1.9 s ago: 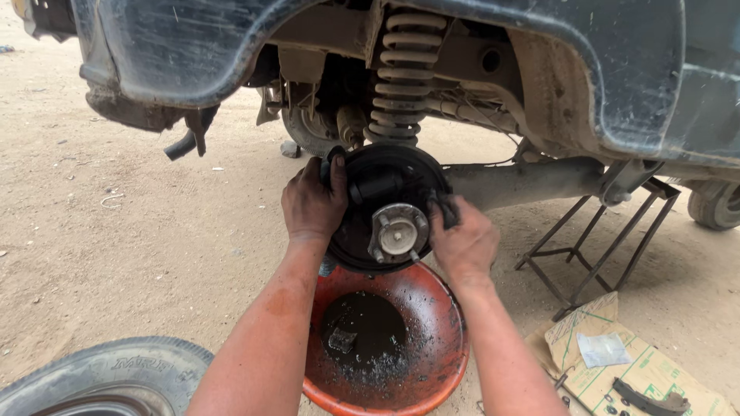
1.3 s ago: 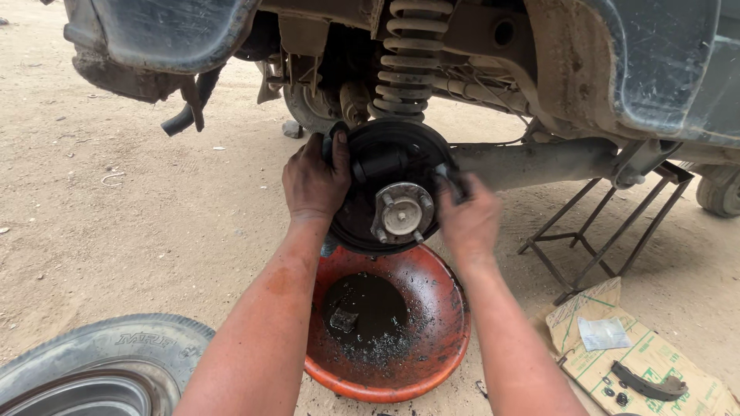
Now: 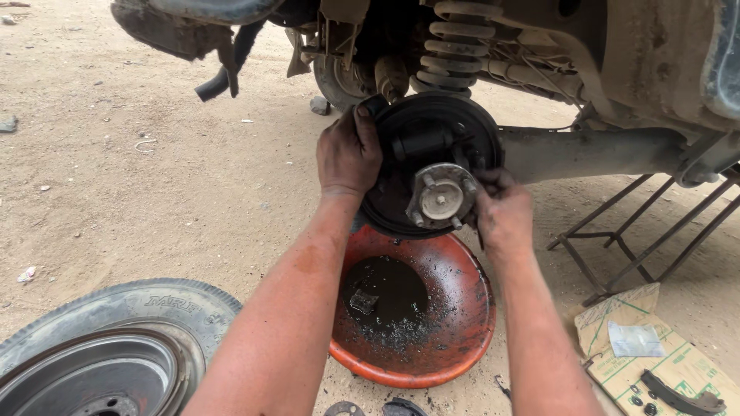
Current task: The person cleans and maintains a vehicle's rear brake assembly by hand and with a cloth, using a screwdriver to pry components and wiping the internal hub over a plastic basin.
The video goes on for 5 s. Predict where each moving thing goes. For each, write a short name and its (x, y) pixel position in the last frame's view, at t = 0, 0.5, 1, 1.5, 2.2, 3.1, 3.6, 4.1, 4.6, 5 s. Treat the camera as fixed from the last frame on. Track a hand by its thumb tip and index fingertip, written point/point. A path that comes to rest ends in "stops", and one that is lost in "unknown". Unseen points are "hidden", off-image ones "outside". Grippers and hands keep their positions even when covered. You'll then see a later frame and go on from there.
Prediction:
grey-blue cloth rag: (370, 107) (364, 106) (355, 126) (321, 175) (344, 225) (351, 222) (348, 222) (353, 224) (354, 222) (358, 228)
flat metal scraper blade: (478, 214) (398, 204) (416, 268) (409, 293) (393, 183) (384, 202) (391, 178) (392, 256) (501, 142) (606, 240)
left hand: (362, 109)/(370, 113) (350, 105)/(364, 120) (334, 118)/(348, 118) (278, 92)/(293, 102) (370, 106)/(376, 118) stops
right hand: (470, 182)/(470, 176) (402, 218)/(393, 236) (391, 271)/(403, 276) (394, 274)/(386, 280) (398, 231)/(400, 190) (393, 231)/(405, 192) (387, 229)/(406, 182) (402, 281)/(417, 243) (551, 137)/(529, 129) (550, 275)/(538, 264)

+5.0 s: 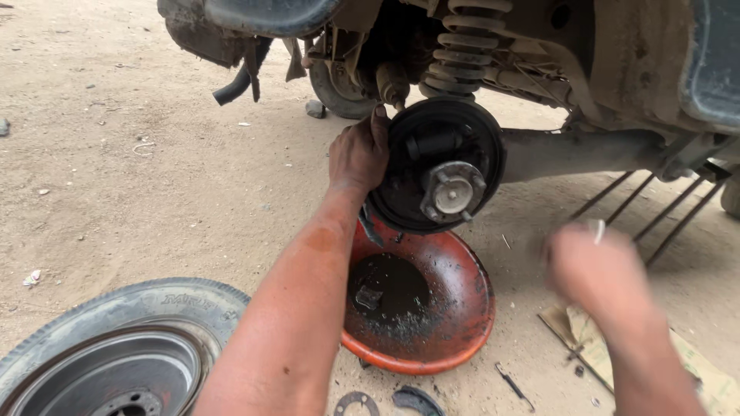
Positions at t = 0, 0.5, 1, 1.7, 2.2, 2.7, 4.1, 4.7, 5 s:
grey-blue cloth rag: (370, 225) (439, 221) (429, 163) (434, 171) (423, 159) (400, 224) (406, 198) (397, 222) (417, 216)
flat metal scraper blade: (599, 231) (504, 396) stops
left hand: (379, 110)/(381, 122) (418, 148)/(412, 146) (395, 189)/(364, 169) (410, 187)/(404, 207) (395, 127)/(391, 162) (384, 236)/(376, 250) (387, 216)/(379, 230) (367, 233)/(357, 237) (401, 253)/(387, 260)
right hand: (547, 266)/(535, 257) (428, 278)/(418, 274) (528, 137)/(545, 150) (508, 147)/(529, 154) (513, 156)/(519, 187) (485, 166)/(489, 185) (480, 286)/(485, 300) (520, 271)/(526, 277) (498, 288)/(504, 284)

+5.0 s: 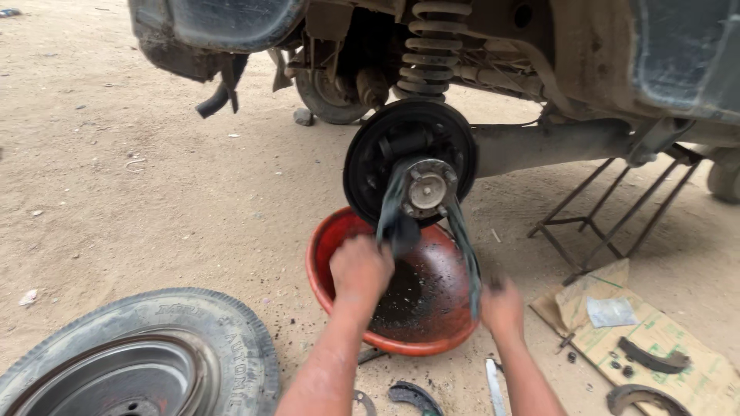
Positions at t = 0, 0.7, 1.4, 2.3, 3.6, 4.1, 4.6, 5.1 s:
grey-blue cloth rag: (399, 214) (388, 191) (463, 169) (463, 168) (457, 186) (472, 237) (437, 246) (452, 231)
left hand: (383, 250)/(370, 258) (358, 166)/(359, 177) (374, 63)/(395, 93) (390, 79)/(389, 89) (391, 86)/(388, 94) (392, 85)/(389, 100) (389, 86)/(386, 104) (390, 84)/(387, 97)
right hand: (483, 280)/(489, 275) (511, 273)/(514, 277) (562, 174)/(534, 161) (436, 217)/(443, 196) (460, 231)/(453, 209) (474, 186)/(475, 182) (455, 179)/(451, 167) (461, 148)/(467, 131)

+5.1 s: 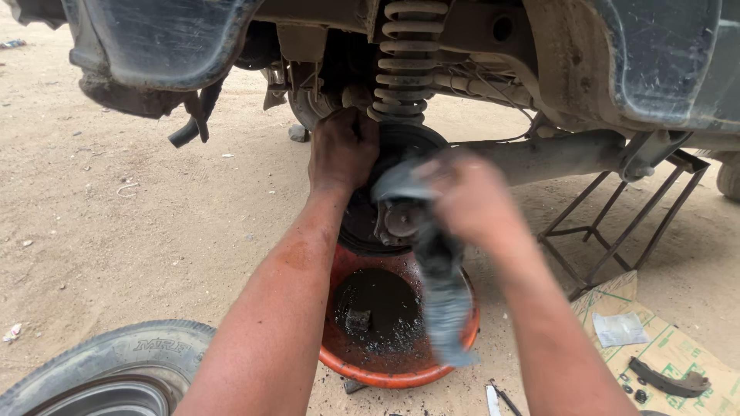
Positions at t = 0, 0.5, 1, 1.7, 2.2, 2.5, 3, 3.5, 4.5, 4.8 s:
grey-blue cloth rag: (437, 260) (410, 222) (412, 187) (338, 229) (344, 221) (342, 224) (344, 226) (346, 227) hidden hidden
green-handled screwdriver: hidden hidden outside (440, 414) (428, 165) (422, 172) (436, 178) (449, 181) (246, 134) (245, 122)
left hand: (364, 113)/(364, 125) (364, 114)/(364, 118) (374, 140)/(369, 111) (328, 126)/(340, 134) (320, 134)/(340, 145) stops
right hand: (440, 175)/(448, 155) (422, 191)/(412, 183) (498, 123)/(417, 133) outside/(452, 408) (480, 157)/(512, 126) (449, 155)/(510, 136) (449, 159)/(485, 156) (475, 161)/(520, 158) (327, 134)/(295, 74) (323, 130)/(296, 85)

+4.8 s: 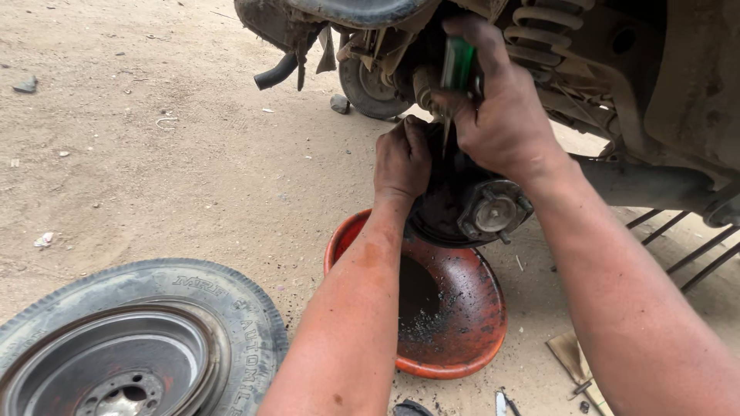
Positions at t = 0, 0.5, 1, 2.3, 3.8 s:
grey-blue cloth rag: hidden hidden hidden (426, 218) (380, 225)
green-handled screwdriver: (454, 81) (475, 105) (495, 105) (581, 137) (573, 146)
left hand: (413, 117)/(427, 130) (411, 115)/(423, 131) (407, 118)/(418, 126) (423, 190)/(425, 184) (397, 202)/(404, 172)
right hand: (436, 109)/(430, 55) (442, 139)/(451, 91) (456, 123)/(480, 81) (525, 135)/(579, 105) (522, 138)/(573, 111)

